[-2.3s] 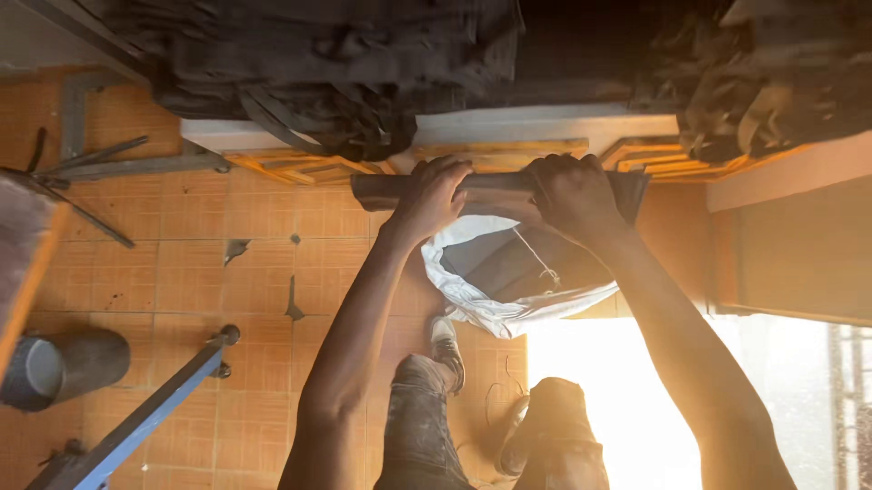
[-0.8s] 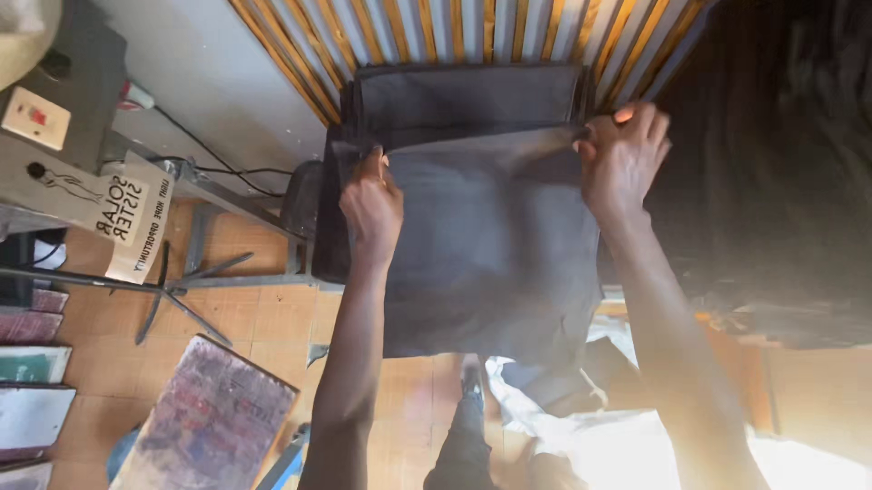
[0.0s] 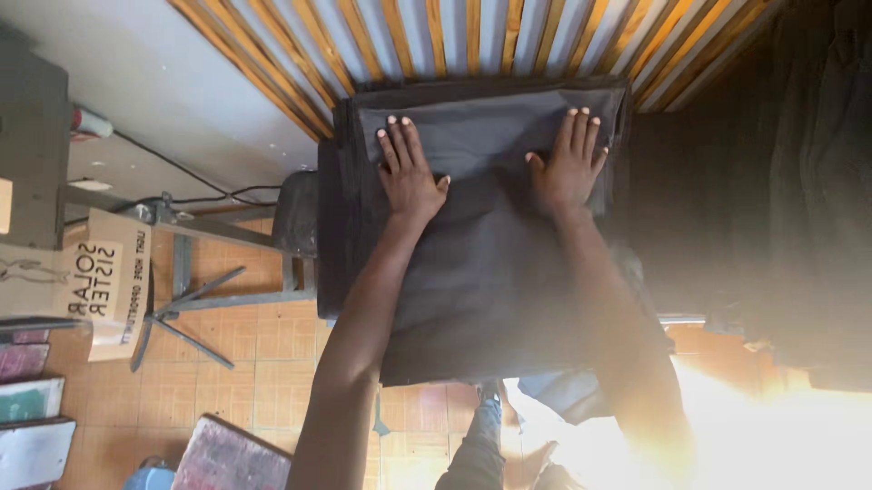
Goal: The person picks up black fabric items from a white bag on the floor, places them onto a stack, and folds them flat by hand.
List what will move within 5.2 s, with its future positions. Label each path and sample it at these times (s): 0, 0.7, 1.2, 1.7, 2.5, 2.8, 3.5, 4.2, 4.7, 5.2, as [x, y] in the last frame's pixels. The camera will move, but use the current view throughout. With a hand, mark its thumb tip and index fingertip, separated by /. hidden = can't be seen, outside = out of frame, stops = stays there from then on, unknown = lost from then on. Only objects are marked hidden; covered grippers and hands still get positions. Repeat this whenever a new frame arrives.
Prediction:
left hand: [446, 182]/[406, 123] [457, 167]/[419, 125] [459, 183]/[424, 143] [483, 279]/[449, 242] [486, 291]/[449, 256] [478, 290]/[441, 255] [527, 322]/[494, 290] [616, 427]/[618, 401] [586, 388]/[590, 375] [549, 386]/[547, 375]
right hand: [531, 155]/[573, 112] [520, 151]/[564, 123] [531, 177]/[560, 156] [547, 263]/[581, 238] [526, 294]/[561, 266] [515, 299]/[551, 271] [550, 375]/[570, 340] [632, 430]/[632, 410] [607, 391]/[604, 386] [550, 375]/[551, 368]

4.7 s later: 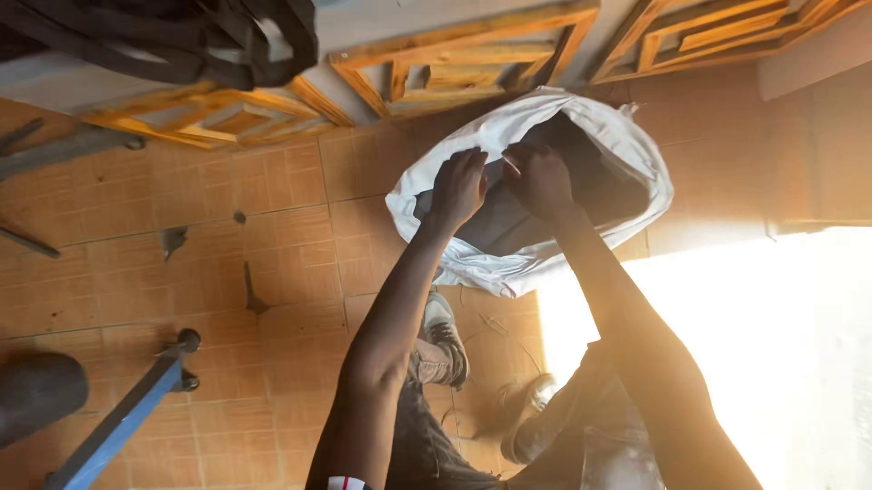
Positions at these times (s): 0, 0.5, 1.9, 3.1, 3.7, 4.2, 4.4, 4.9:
black fabric bag: hidden [473, 224] [485, 234] [531, 187] [477, 239] [494, 256] [494, 255] [480, 241]
left hand: [482, 180]/[485, 154] [455, 214]/[450, 198] [496, 239]/[472, 225] [504, 221]/[503, 198] [516, 219]/[521, 202] [493, 248]/[489, 244] [494, 240]/[490, 238] [478, 191]/[478, 197]
right hand: [506, 166]/[501, 159] [464, 208]/[468, 201] [512, 209]/[513, 209] [533, 185]/[537, 177] [520, 201]/[511, 196] [524, 252]/[528, 251] [521, 236]/[527, 242] [513, 249]/[509, 209]

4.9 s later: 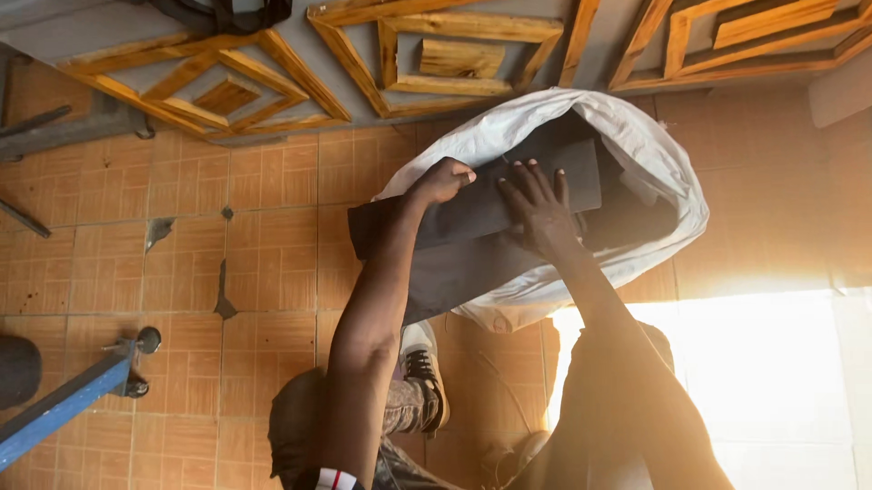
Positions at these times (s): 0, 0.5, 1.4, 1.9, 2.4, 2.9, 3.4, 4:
black fabric bag: [470, 234] [483, 225] [479, 225] [468, 217] [428, 172] outside hidden hidden
left hand: [473, 178]/[474, 187] [475, 221]/[489, 153] [479, 161]/[467, 169] [445, 178]/[448, 132] [332, 129]/[329, 121] outside unknown
right hand: [505, 237]/[502, 185] [495, 171]/[518, 177] [508, 194]/[505, 162] [497, 194]/[485, 122] [451, 48]/[444, 56] unknown

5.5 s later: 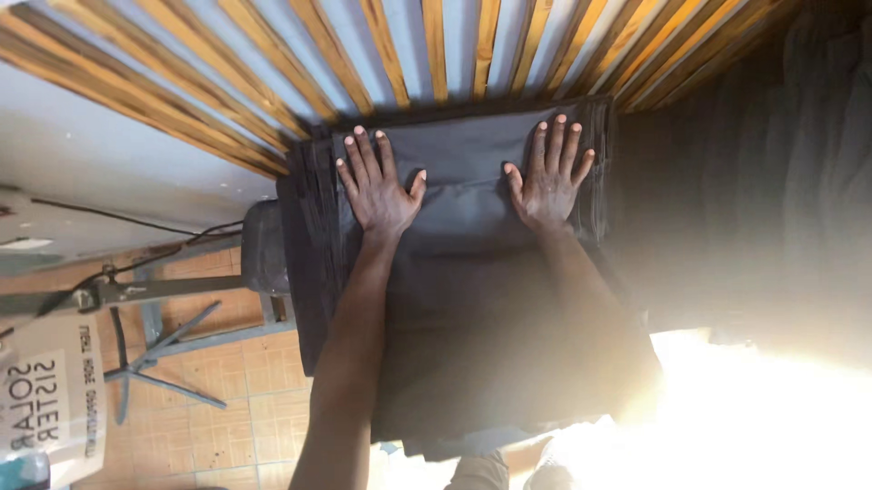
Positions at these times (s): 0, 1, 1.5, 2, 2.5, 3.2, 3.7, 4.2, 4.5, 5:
left hand: [425, 172]/[381, 135] [494, 338]/[453, 297] [495, 334]/[453, 298] [464, 363]/[412, 336] [462, 362]/[412, 338] [613, 466]/[605, 445] [634, 458]/[646, 442] [581, 403]/[580, 389] [570, 401]/[563, 382] [566, 383]/[561, 368]
right hand: [503, 166]/[541, 128] [520, 338]/[549, 290] [524, 329]/[551, 284] [484, 380]/[515, 327] [485, 377]/[514, 328] [621, 475]/[645, 450] [673, 460]/[665, 453] [606, 410]/[600, 406] [575, 410]/[572, 391] [584, 409]/[583, 389]

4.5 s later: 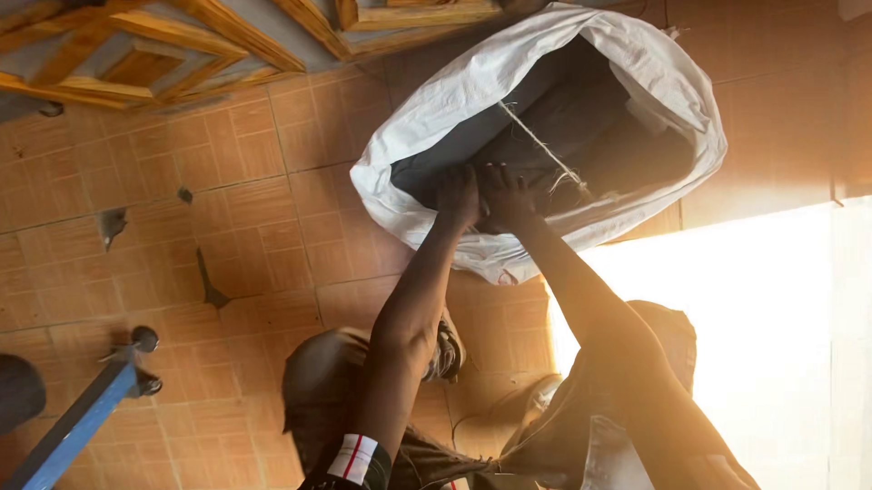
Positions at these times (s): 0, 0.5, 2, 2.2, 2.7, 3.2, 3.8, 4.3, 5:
black fabric bag: [477, 191] [479, 188] [443, 168] [486, 171] [535, 183] [530, 178] [522, 186] [530, 169] [529, 161]
left hand: [481, 203]/[468, 168] [473, 167]/[465, 143] [504, 170]/[508, 173] [513, 197]/[506, 198] [506, 207]/[535, 138] [518, 139]/[504, 117] [512, 124]/[487, 129] [500, 127]/[499, 105] [480, 141]/[483, 51]
right hand: [482, 208]/[479, 176] [502, 211]/[493, 163] [464, 202]/[465, 175] [509, 155]/[517, 156] [533, 129]/[535, 138] [532, 128]/[544, 116] [537, 135]/[550, 129] [528, 127]/[549, 95] [574, 107]/[570, 9]

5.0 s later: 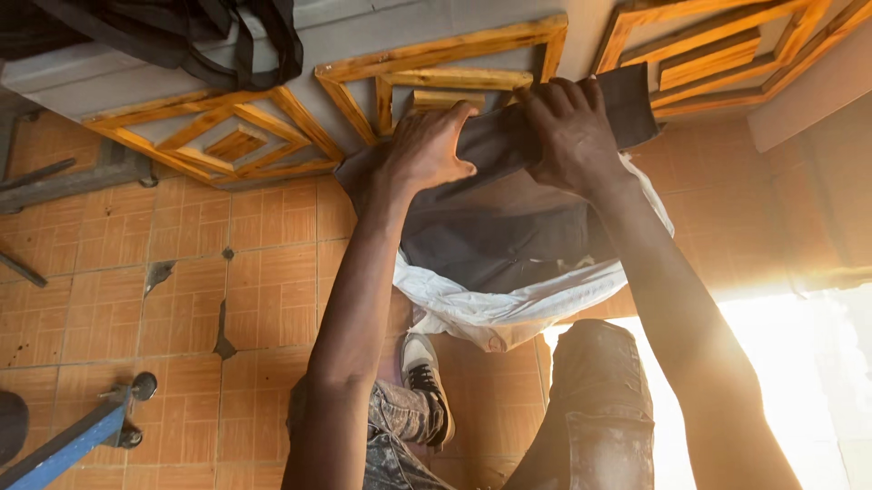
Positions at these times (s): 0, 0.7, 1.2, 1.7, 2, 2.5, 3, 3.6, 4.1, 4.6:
black fabric bag: [501, 184] [488, 153] outside hidden hidden hidden outside outside outside outside
left hand: [470, 175]/[472, 118] [425, 71]/[405, 68] outside unknown
right hand: [534, 156]/[520, 91] [519, 44]/[522, 38] unknown

